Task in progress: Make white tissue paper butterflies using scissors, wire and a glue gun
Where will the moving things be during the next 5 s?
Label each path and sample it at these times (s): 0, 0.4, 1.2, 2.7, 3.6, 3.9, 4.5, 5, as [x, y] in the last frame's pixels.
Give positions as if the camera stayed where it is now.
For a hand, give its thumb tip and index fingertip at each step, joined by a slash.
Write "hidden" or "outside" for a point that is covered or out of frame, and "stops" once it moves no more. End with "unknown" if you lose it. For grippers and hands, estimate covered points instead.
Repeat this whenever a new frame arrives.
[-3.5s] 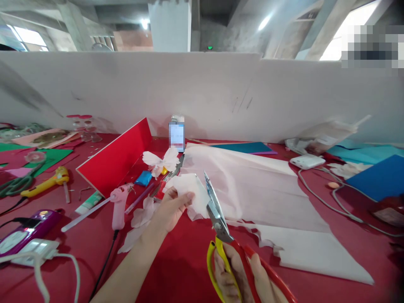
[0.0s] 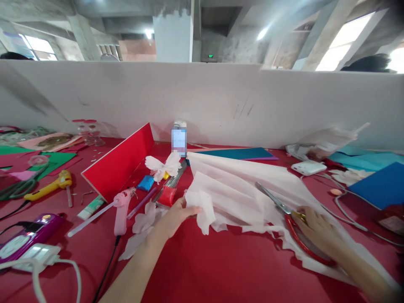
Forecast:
scissors with red and yellow handles: hidden [298, 221] [246, 182] stops
large white tissue paper sheet: hidden [272, 207] [261, 206] [266, 210] stops
layered white tissue cutout: [202, 208] [202, 207] [155, 192] [201, 207] [211, 201] [213, 203] stops
white tissue wing cutout: hidden hidden hidden [156, 234] [157, 226] [158, 226] [174, 236] [179, 247]
white tissue wing cutout: [134, 245] [134, 245] [134, 245] [134, 245] hidden hidden [136, 246] [145, 247]
left hand: [203, 210]/[202, 202] [202, 208]/[200, 201] [163, 188]/[162, 191] [187, 195]/[185, 188] [148, 240]/[157, 228] [137, 233]/[153, 223] [138, 222]/[141, 212] [168, 235]/[169, 229]

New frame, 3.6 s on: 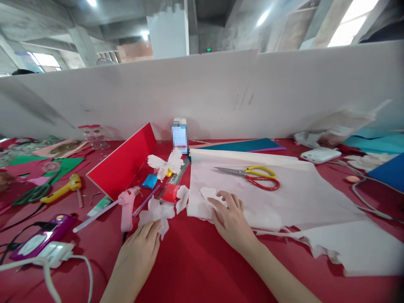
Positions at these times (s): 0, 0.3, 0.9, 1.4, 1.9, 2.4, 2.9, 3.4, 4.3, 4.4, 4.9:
white tissue wing cutout: [162, 222] [162, 222] [177, 231] [182, 241] [188, 231] [230, 198] [254, 183] [236, 193] [248, 196] [250, 200] [248, 181]
white tissue wing cutout: hidden hidden [139, 240] [145, 241] [154, 241] stops
left hand: [154, 236]/[162, 224] [142, 230]/[157, 219] [142, 219]/[146, 209] [172, 230]/[173, 225] [186, 211]/[187, 207] [223, 197]/[217, 184] [213, 217]/[215, 196] [204, 193]/[208, 189] [240, 232]/[233, 212] [239, 227]/[231, 208] [198, 194]/[202, 187]
right hand: [217, 210]/[208, 202] [213, 217]/[202, 211] [180, 292]/[176, 248] [196, 256]/[187, 253] [217, 228]/[206, 216] [228, 201]/[223, 203] [252, 188]/[248, 188] [241, 206]/[240, 209] [250, 204]/[246, 206] [248, 212]/[244, 217] [253, 191]/[248, 192]

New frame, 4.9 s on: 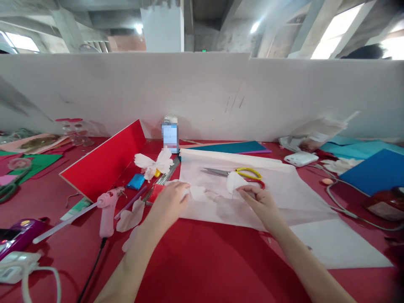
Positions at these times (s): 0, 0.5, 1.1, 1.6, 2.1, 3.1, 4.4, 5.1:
layered white tissue cutout: [199, 193] [199, 193] [196, 189] [209, 187] [218, 183] [216, 189] stops
white tissue wing cutout: [131, 241] [131, 241] [131, 241] [131, 241] [131, 241] [142, 259] [147, 246] [163, 204]
thin wire: hidden [165, 222] [165, 222] [165, 222] [165, 222] [165, 222] [194, 222] [207, 204]
left hand: [186, 195]/[191, 188] [171, 184]/[173, 185] [172, 186]/[173, 181] [179, 175]/[176, 172] [182, 176]/[182, 172] [141, 233]/[146, 238] [140, 250]/[147, 250] [197, 203]/[200, 204]
right hand: [240, 192]/[236, 193] [217, 195]/[217, 187] [207, 196]/[208, 196] [214, 195]/[218, 196] [219, 194]/[226, 194] [220, 195]/[220, 185] [199, 225]/[194, 226] [211, 206]/[208, 206]

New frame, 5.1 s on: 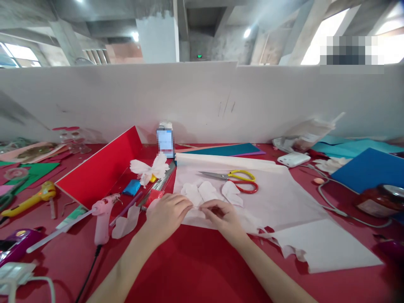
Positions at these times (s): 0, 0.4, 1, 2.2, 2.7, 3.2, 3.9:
white tissue wing cutout: [190, 193] [192, 191] [191, 191] [176, 203] [167, 199] [170, 210] [175, 221]
thin wire: [199, 208] [243, 181] [229, 187] [215, 225] [213, 239] [215, 207] [204, 208]
left hand: [189, 207]/[193, 208] [204, 192]/[199, 186] [206, 186]/[203, 180] [177, 191]/[175, 199] [162, 181]/[177, 178] [177, 197]/[179, 194] [172, 206]/[173, 202]
right hand: [202, 210]/[200, 210] [247, 176]/[245, 182] [231, 193]/[230, 179] [215, 207]/[214, 207] [205, 216]/[200, 220] [213, 195]/[212, 200] [200, 206]/[204, 210]

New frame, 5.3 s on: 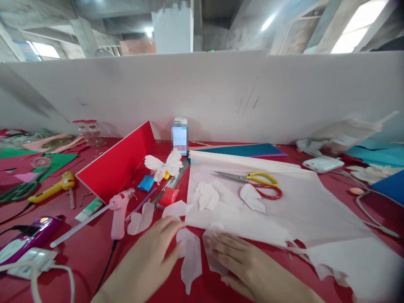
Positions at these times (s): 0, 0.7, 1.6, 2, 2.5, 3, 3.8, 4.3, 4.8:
white tissue wing cutout: [190, 257] [193, 253] [196, 261] [195, 263] [195, 263] [195, 261] [192, 257] stops
white tissue wing cutout: [216, 247] [215, 264] [217, 260] [217, 260] [217, 260] [217, 260] [217, 260] [217, 260] [212, 265]
thin wire: hidden [223, 254] [242, 256] [224, 239] [230, 236] [233, 235] [236, 233] [201, 228] [198, 235]
left hand: [182, 240]/[188, 224] [196, 274]/[207, 242] [200, 251]/[206, 226] [208, 234]/[207, 242] [206, 245]/[206, 252] [207, 256]/[203, 240] [198, 245]/[202, 240] [181, 206]/[192, 215] [189, 232]/[195, 235]
right hand: [221, 274]/[207, 254] [228, 281]/[203, 266] [245, 243]/[239, 256] [241, 240]/[242, 244] [242, 229]/[238, 234] [239, 226]/[238, 234] [252, 222]/[244, 235] [236, 248]/[212, 238] [214, 251]/[200, 247]

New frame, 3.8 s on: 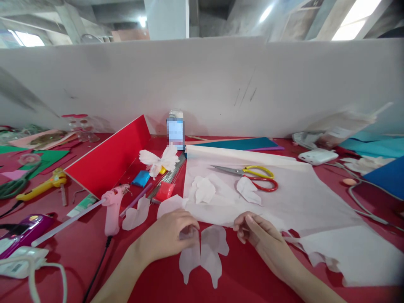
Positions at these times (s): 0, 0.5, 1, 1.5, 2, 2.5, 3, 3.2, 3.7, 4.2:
white tissue wing cutout: [190, 254] [190, 254] [190, 254] [190, 254] [190, 254] [190, 254] [186, 248] [186, 249] [183, 249] [181, 250]
white tissue wing cutout: [213, 251] [213, 251] [208, 257] [209, 258] [210, 256] [210, 255] [210, 256] [211, 254] [213, 241] [215, 241]
thin wire: [232, 225] [197, 221] [194, 228] [194, 231] [195, 234] [194, 235] [193, 233] [193, 234] [193, 239] [192, 240]
left hand: [194, 238]/[198, 233] [176, 200]/[187, 209] [185, 225]/[191, 228] [180, 220]/[179, 228] [178, 215]/[181, 212] [174, 216]/[184, 209] [180, 223]/[188, 205] [181, 224]/[189, 206] [182, 223]/[189, 206] [182, 223]/[191, 213]
right hand: [248, 213]/[240, 227] [232, 239]/[208, 231] [210, 243]/[196, 240] [211, 247]/[199, 248] [211, 250]/[201, 248] [210, 245]/[199, 243] [211, 245]/[201, 243] [213, 249]/[201, 245] [216, 257]/[203, 260] [212, 264]/[200, 267]

